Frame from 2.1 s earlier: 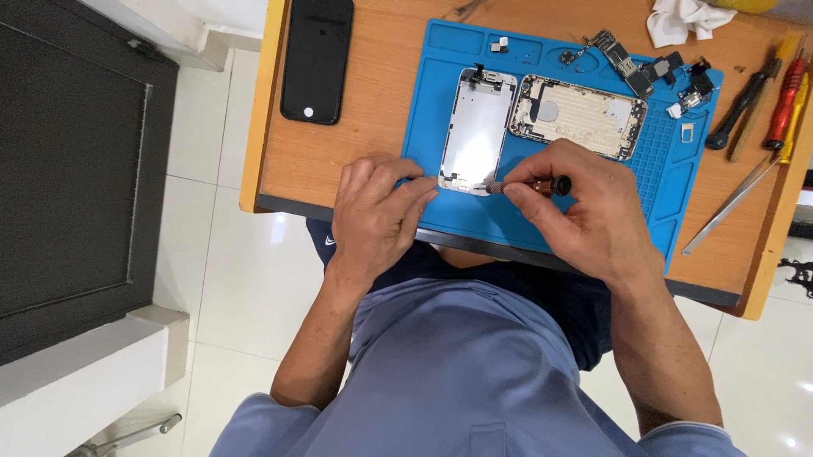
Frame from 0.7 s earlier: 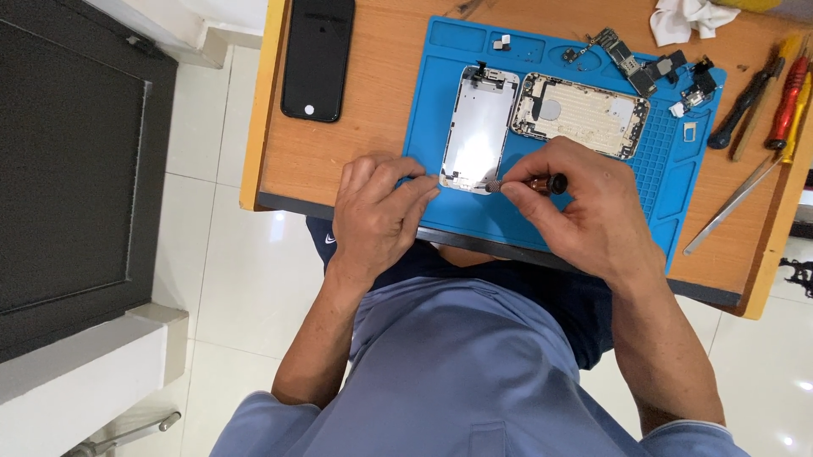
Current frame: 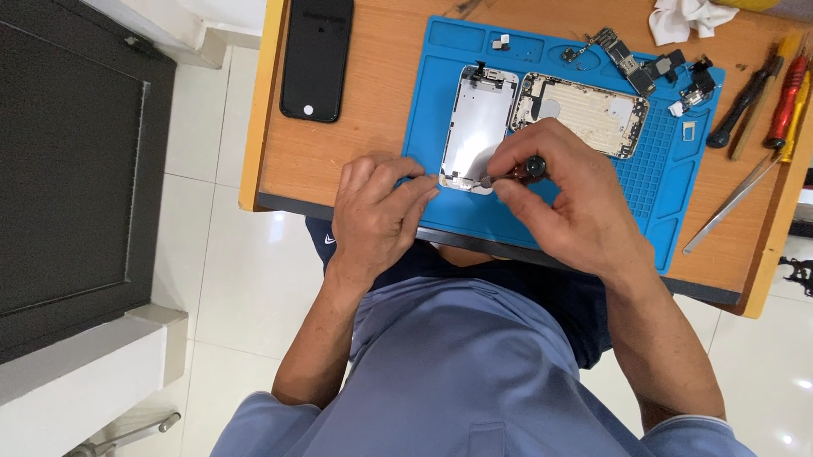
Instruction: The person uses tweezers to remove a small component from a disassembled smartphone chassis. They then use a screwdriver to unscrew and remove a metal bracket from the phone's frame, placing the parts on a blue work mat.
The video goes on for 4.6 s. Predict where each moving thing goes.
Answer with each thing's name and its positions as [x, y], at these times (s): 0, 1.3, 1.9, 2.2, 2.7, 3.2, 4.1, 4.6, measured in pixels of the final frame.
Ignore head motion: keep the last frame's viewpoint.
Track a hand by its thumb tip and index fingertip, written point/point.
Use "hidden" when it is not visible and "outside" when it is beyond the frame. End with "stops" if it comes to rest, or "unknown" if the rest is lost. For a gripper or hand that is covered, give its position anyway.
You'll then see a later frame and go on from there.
copper precision screwdriver: [513, 174] [517, 175] [519, 175] [518, 176] [496, 122] [495, 125] [494, 179] [490, 178]
left hand: [435, 185]/[434, 177] [434, 185]/[434, 175] [435, 185]/[434, 175] [435, 185]/[433, 173] [417, 148]/[412, 130] [426, 125]/[433, 126] [448, 181]/[447, 177] [447, 182]/[446, 178]
right hand: [502, 181]/[494, 172] [513, 174]/[503, 141] [510, 176]/[497, 136] [516, 174]/[502, 133] [496, 116]/[491, 84] [493, 117]/[486, 88] [502, 182]/[502, 177] [500, 176]/[500, 174]

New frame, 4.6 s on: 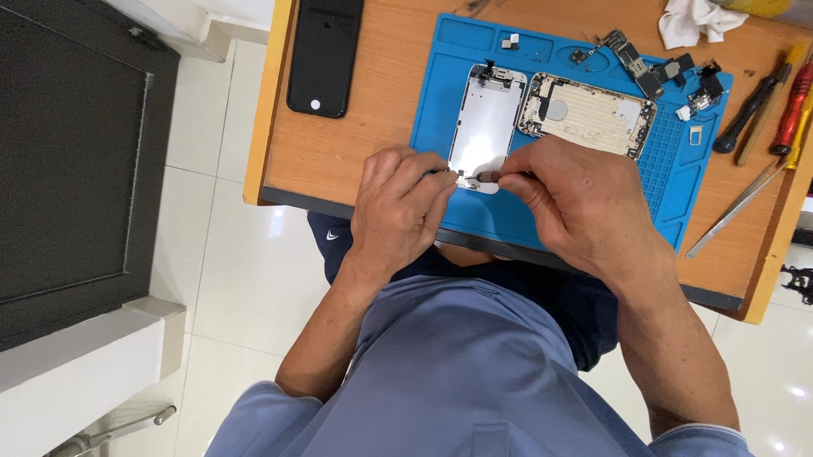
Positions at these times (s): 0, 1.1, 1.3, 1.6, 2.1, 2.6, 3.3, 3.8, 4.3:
copper precision screwdriver: [498, 176] [489, 176] [483, 170] [478, 172] stops
right hand: [508, 175]/[508, 173] [500, 175]/[505, 175] [471, 169]/[513, 167] [467, 163]/[508, 162] [502, 172]/[489, 175] [476, 164]/[470, 150] [485, 167]/[462, 142] [492, 174]/[465, 143] [486, 170]/[463, 136]

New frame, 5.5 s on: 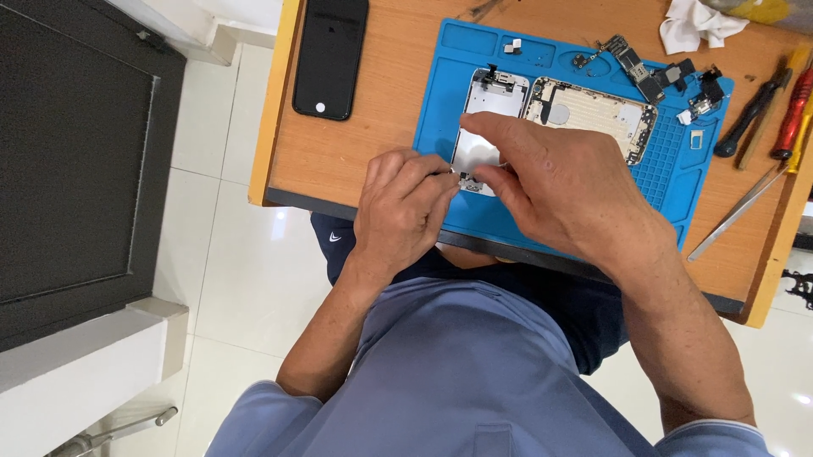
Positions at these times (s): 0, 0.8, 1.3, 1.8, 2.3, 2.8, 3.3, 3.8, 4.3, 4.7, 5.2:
copper precision screwdriver: [500, 168] [501, 168] [503, 167] [508, 168] [511, 162] [518, 158] [590, 184] [621, 206] [614, 212] stops
silver metal tweezers: [736, 211] [736, 211] [736, 211] [736, 211] [736, 211] [736, 211] [736, 211] [736, 211] [736, 211] [743, 226] [731, 228]
left hand: [457, 182]/[456, 178] [457, 182]/[454, 178] [456, 182]/[455, 178] [457, 182]/[455, 177] [460, 179]/[456, 164] [454, 160]/[451, 154] [442, 149]/[442, 138] [458, 180]/[457, 174] [461, 177]/[461, 171] [465, 187]/[460, 180] [464, 186]/[458, 181]
right hand: [484, 168]/[469, 123] [482, 170]/[470, 123] [490, 168]/[470, 123] [501, 166]/[474, 118] [503, 158]/[483, 104] [507, 153]/[491, 100] [591, 178]/[591, 126] [620, 212]/[618, 196] [718, 208]/[709, 195] [755, 219]/[743, 203] [765, 226]/[764, 214]

